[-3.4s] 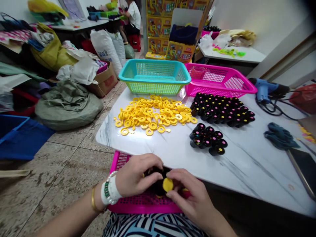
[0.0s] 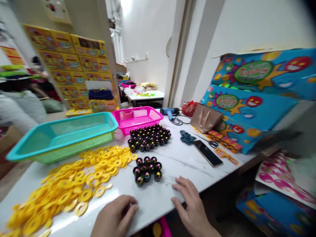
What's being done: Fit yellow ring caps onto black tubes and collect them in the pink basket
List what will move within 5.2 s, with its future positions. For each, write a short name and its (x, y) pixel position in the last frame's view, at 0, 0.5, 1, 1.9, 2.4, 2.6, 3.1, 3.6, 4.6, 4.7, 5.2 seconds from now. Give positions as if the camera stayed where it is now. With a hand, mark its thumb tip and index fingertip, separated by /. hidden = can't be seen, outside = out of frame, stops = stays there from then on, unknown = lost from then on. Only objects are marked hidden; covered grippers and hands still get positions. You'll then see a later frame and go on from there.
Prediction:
black tube: (140, 180) (140, 180) (136, 196) (101, 228) (106, 233) outside (105, 234) outside outside outside outside
yellow ring cap: hidden hidden hidden (107, 201) outside outside (98, 236) (101, 236) (104, 234) (103, 236) outside
right hand: (175, 197)/(173, 188) (163, 189)/(163, 184) (163, 195)/(162, 193) (112, 221)/(106, 205) outside (97, 235)/(99, 229) (91, 236)/(106, 228) (95, 227)/(106, 220) (96, 233)/(103, 228) (98, 233)/(104, 233) outside

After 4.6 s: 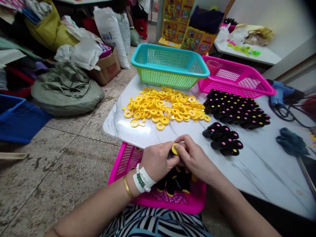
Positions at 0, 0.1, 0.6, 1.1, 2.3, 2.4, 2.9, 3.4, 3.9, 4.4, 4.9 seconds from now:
black tube: (171, 152) (171, 153) (174, 176) hidden hidden hidden hidden hidden hidden hidden hidden
yellow ring cap: (175, 149) (175, 150) (179, 176) hidden hidden hidden hidden hidden hidden hidden hidden
black tube with pink center: (207, 132) (207, 132) (207, 132) (207, 130) (171, 144) (169, 145) (168, 145) (170, 144) (171, 143) (171, 148) (173, 148)
yellow ring cap: hidden hidden hidden hidden (183, 140) (174, 143) (170, 146) (177, 147) (176, 144) (174, 146) (175, 146)
left hand: (177, 155)/(176, 150) (179, 157)/(176, 150) (178, 183)/(175, 172) (212, 136)/(207, 128) (173, 150)/(171, 142) (172, 149)/(170, 142) (174, 150)/(169, 143) (174, 142)/(172, 144) (173, 143)/(178, 138) (180, 154)/(178, 143) (180, 154)/(175, 149)
right hand: (175, 145)/(175, 145) (177, 146)/(176, 149) (179, 170)/(178, 172) (205, 173)/(198, 177) (179, 145)/(182, 134) (176, 147)/(176, 137) (172, 148)/(168, 143) (171, 147)/(168, 142) (185, 148)/(181, 142) (183, 146)/(182, 144) (169, 143)/(175, 143)

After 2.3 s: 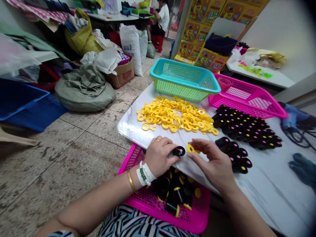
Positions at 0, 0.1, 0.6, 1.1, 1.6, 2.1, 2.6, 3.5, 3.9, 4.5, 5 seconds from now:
yellow ring cap: (191, 149) (183, 150) (179, 152) (185, 154) (184, 151) (182, 153) (182, 153) hidden hidden hidden hidden
black tube with pink center: hidden hidden hidden hidden hidden hidden hidden (224, 157) (224, 157) (224, 157) (201, 159)
yellow ring cap: hidden hidden hidden hidden hidden hidden hidden hidden (179, 133) (242, 180) (229, 185)
left hand: (180, 157)/(178, 149) (180, 156)/(178, 149) (181, 157)/(177, 150) (182, 149)/(180, 151) (182, 150)/(186, 146) (187, 161)/(186, 151) (186, 162)/(182, 157) (174, 134)/(170, 134) (179, 135)/(179, 134) (230, 165)/(221, 152) (204, 164)/(205, 158)
right hand: (187, 153)/(191, 143) (184, 154)/(185, 145) (181, 155)/(177, 149) (179, 153)/(177, 148) (193, 157)/(189, 150) (192, 155)/(189, 152) (178, 149)/(183, 151) (196, 190)/(192, 185) (209, 182)/(204, 183) (241, 181)/(233, 178) (231, 183)/(228, 179)

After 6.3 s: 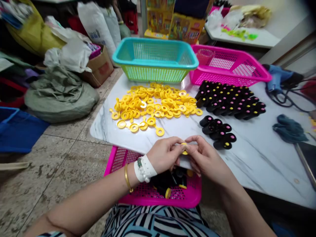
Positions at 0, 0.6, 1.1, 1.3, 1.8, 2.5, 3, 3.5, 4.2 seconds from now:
left hand: (187, 147)/(187, 148) (182, 153)/(183, 147) (187, 155)/(180, 151) (189, 156)/(179, 150) (187, 158)/(182, 148) (186, 146)/(188, 159) (189, 148)/(191, 157) (192, 146)/(188, 154) (182, 155)/(184, 147)
right hand: (183, 143)/(185, 143) (177, 147)/(185, 147) (184, 149)/(191, 151) (183, 147)/(191, 148) (182, 147)/(191, 150) (185, 146)/(189, 147) (181, 150)/(184, 147) (184, 148)/(186, 147) (189, 150)/(193, 151)

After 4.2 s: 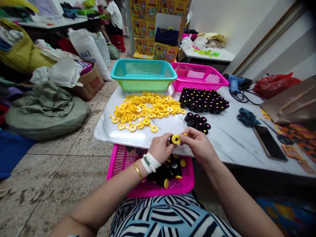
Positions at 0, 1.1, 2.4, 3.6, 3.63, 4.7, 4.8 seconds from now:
black tube with yellow center: (203, 132) (203, 132) (203, 132) (203, 132) (203, 132) (171, 137) (172, 137)
yellow ring cap: hidden hidden hidden (221, 148) (221, 147) (175, 142) (174, 145)
left hand: (174, 145)/(175, 138) (174, 136)/(178, 146) (171, 148)/(173, 134) (206, 138)/(197, 130) (207, 138)/(197, 130) (175, 141)/(174, 137) (174, 142)/(173, 138)
right hand: (177, 136)/(181, 138) (172, 134)/(178, 137) (173, 143)/(170, 139) (219, 147)/(219, 143) (218, 146)/(219, 141) (176, 134)/(179, 135) (176, 132)/(178, 132)

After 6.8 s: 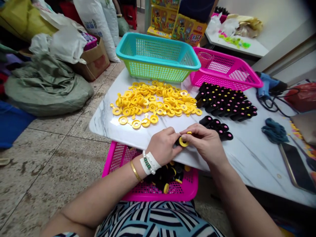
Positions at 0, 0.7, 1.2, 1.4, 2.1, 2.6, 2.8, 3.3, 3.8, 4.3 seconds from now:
left hand: (183, 145)/(181, 140) (183, 145)/(179, 141) (182, 146)/(177, 141) (183, 147)/(177, 141) (183, 147)/(177, 140) (185, 142)/(180, 142) (183, 139)/(183, 139) (184, 148)/(186, 139) (189, 148)/(185, 142) (187, 152)/(180, 145)
right hand: (182, 136)/(181, 134) (183, 132)/(181, 134) (185, 134)/(182, 135) (183, 134)/(181, 138) (182, 134)/(182, 139) (183, 133)/(182, 135) (183, 133)/(188, 130) (198, 132)/(191, 140) (183, 140)/(186, 137) (186, 147)/(182, 140)

